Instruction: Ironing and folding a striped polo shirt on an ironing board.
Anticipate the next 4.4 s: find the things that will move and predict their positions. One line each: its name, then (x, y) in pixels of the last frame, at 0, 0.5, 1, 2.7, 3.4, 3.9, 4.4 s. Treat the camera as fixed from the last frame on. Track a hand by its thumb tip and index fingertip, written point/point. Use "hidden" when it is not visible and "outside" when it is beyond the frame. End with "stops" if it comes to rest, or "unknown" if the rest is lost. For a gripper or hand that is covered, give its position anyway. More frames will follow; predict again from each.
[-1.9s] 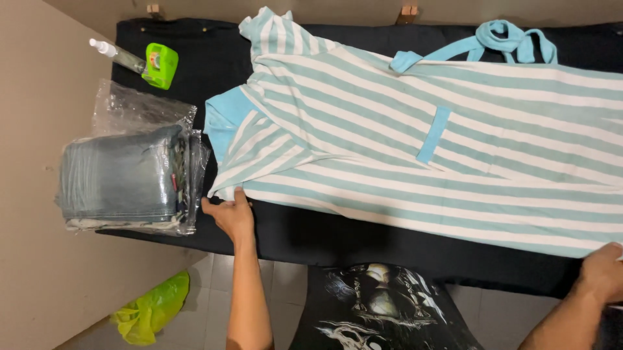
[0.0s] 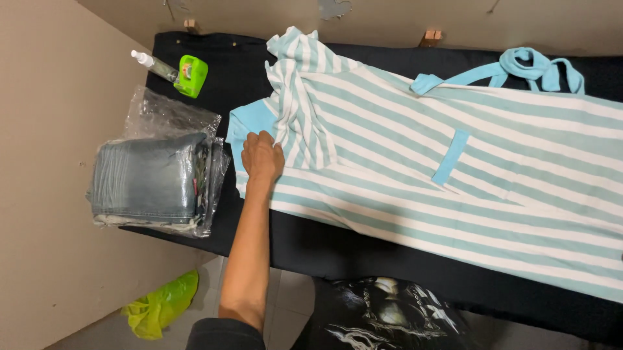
dark pink clothes iron: hidden hidden outside (418, 215) (283, 184) (278, 187) (262, 184)
left hand: (278, 144)/(267, 142) (265, 125)/(255, 120) (253, 187)/(238, 199) (224, 179)/(220, 178) (234, 186)/(230, 185) (222, 185)/(220, 186) (231, 182)/(228, 189)

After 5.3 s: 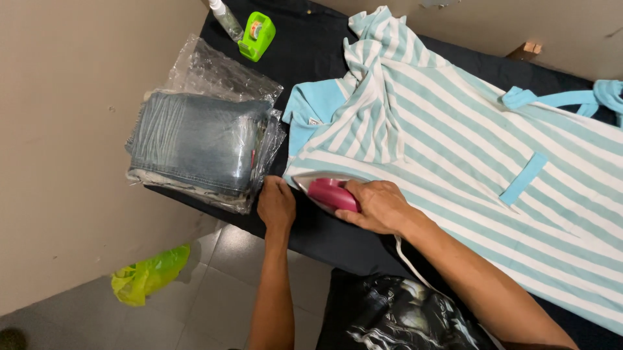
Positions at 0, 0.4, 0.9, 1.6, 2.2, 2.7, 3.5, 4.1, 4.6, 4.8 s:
dark pink clothes iron: (338, 197) (356, 203) (412, 194) (466, 226) (462, 226) (462, 217) (565, 270) (558, 251) (555, 250) (584, 268)
left hand: (285, 180)/(282, 183) (282, 179)/(278, 181) (342, 174)/(328, 147) (343, 173)/(330, 144) (390, 174)/(395, 147) (401, 175)/(406, 146) (410, 174)/(411, 145) (435, 203)/(429, 170) stops
right hand: (340, 212)/(348, 186) (354, 215)/(366, 192) (410, 205)/(430, 194) (470, 241)/(486, 231) (470, 234)/(482, 224) (462, 222)/(481, 220) (565, 275)/(593, 273) (551, 257)/(575, 253) (550, 254)/(576, 249) (578, 272)/(606, 271)

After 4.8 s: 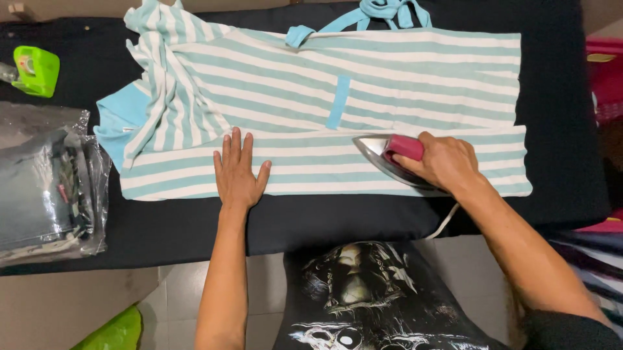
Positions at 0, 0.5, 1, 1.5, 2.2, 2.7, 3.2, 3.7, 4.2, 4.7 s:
dark pink clothes iron: (401, 158) (467, 166) (509, 172) (560, 149) (474, 140) (485, 184) (452, 185) (414, 197) (329, 174) (309, 177)
left hand: (268, 162)/(248, 134) (269, 163)/(248, 134) (271, 162)/(251, 133) (272, 161)/(252, 133) (270, 159)/(250, 132) (270, 159)/(249, 130) (265, 159)/(246, 131) (263, 159)/(245, 131) (202, 166)/(169, 152) (240, 191)/(237, 199)
right hand: (394, 165)/(420, 153) (465, 168)/(494, 163) (514, 166)/(544, 166) (552, 142)/(587, 155) (468, 148)/(501, 141) (485, 195)/(514, 183) (452, 199)/(477, 185) (411, 215)/(438, 203) (318, 189)/(341, 168) (295, 195)/(316, 170)

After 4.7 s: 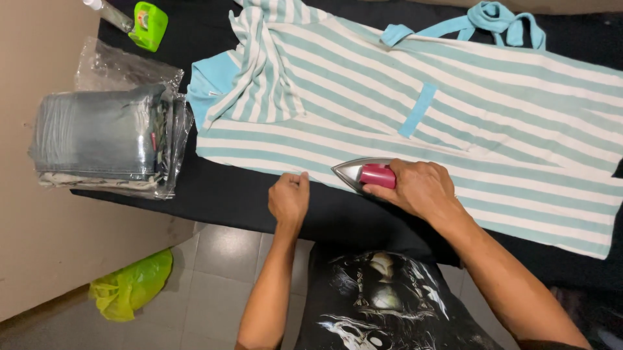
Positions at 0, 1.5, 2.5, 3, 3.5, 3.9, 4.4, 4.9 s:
dark pink clothes iron: (378, 178) (312, 178) (293, 212) (302, 206) stops
left hand: (305, 174)/(299, 181) (229, 167)/(230, 166) (257, 75)/(235, 61) (279, 127)/(281, 107) (264, 139)/(258, 111) (228, 131)/(226, 113) (223, 158)/(226, 169) (213, 151)/(214, 154)
right hand: (366, 193)/(390, 173) (285, 185)/(318, 171) (274, 201)/(285, 178) (344, 108)/(323, 117) (367, 120)/(369, 110) (393, 146)/(397, 142) (336, 82)/(335, 78) (398, 115)/(403, 114)

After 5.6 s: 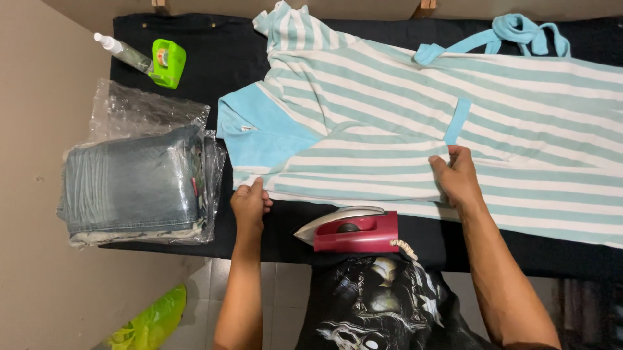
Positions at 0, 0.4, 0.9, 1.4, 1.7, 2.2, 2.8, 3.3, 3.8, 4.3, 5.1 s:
dark pink clothes iron: (350, 231) (350, 231) (350, 231) (350, 231) (350, 231) (350, 231) (350, 231) (344, 229) (382, 177) (388, 187) (387, 191)
left hand: (259, 178)/(259, 192) (288, 153)/(274, 154) (336, 121)/(334, 123) (339, 123)/(332, 120) (343, 123)/(336, 113) (267, 168)/(263, 160) (252, 192)/(251, 187) (316, 170)/(315, 141) (319, 171)/(317, 138) (318, 170)/(317, 138) (327, 160)/(331, 132)
right hand: (431, 156)/(446, 150) (420, 178)/(431, 178) (430, 172)/(430, 166) (418, 180)/(430, 165) (423, 182)/(449, 163) (415, 212)/(414, 201) (422, 213)/(421, 207) (333, 259)/(337, 230) (385, 187)/(406, 178) (397, 173)/(412, 167) (401, 171)/(421, 165)

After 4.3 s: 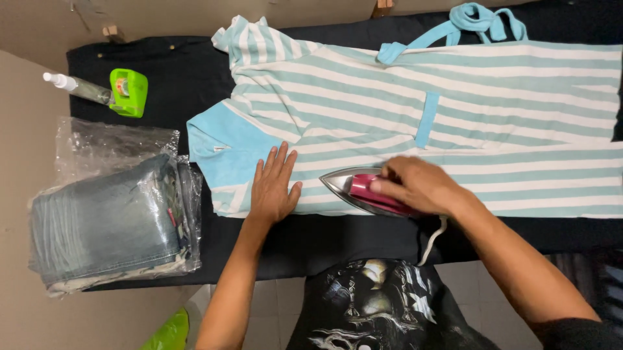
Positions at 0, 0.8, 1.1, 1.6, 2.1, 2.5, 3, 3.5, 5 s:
dark pink clothes iron: (370, 192) (370, 196) (369, 197) (350, 180) (368, 178) (389, 175) (413, 174) (407, 170) (341, 208)
left hand: (297, 184)/(293, 153) (306, 174)/(305, 145) (306, 170)/(302, 143) (305, 171)/(302, 143) (305, 171)/(302, 143) (305, 170)/(303, 142) (305, 169)/(303, 141) (304, 170)/(301, 143) (260, 190)/(241, 167)
right hand: (374, 180)/(389, 171) (378, 177)/(397, 168) (365, 198)/(381, 183) (338, 165)/(360, 165) (362, 165)/(382, 169) (386, 163)/(407, 169) (421, 159)/(438, 170) (415, 157)/(426, 170) (344, 238)/(345, 213)

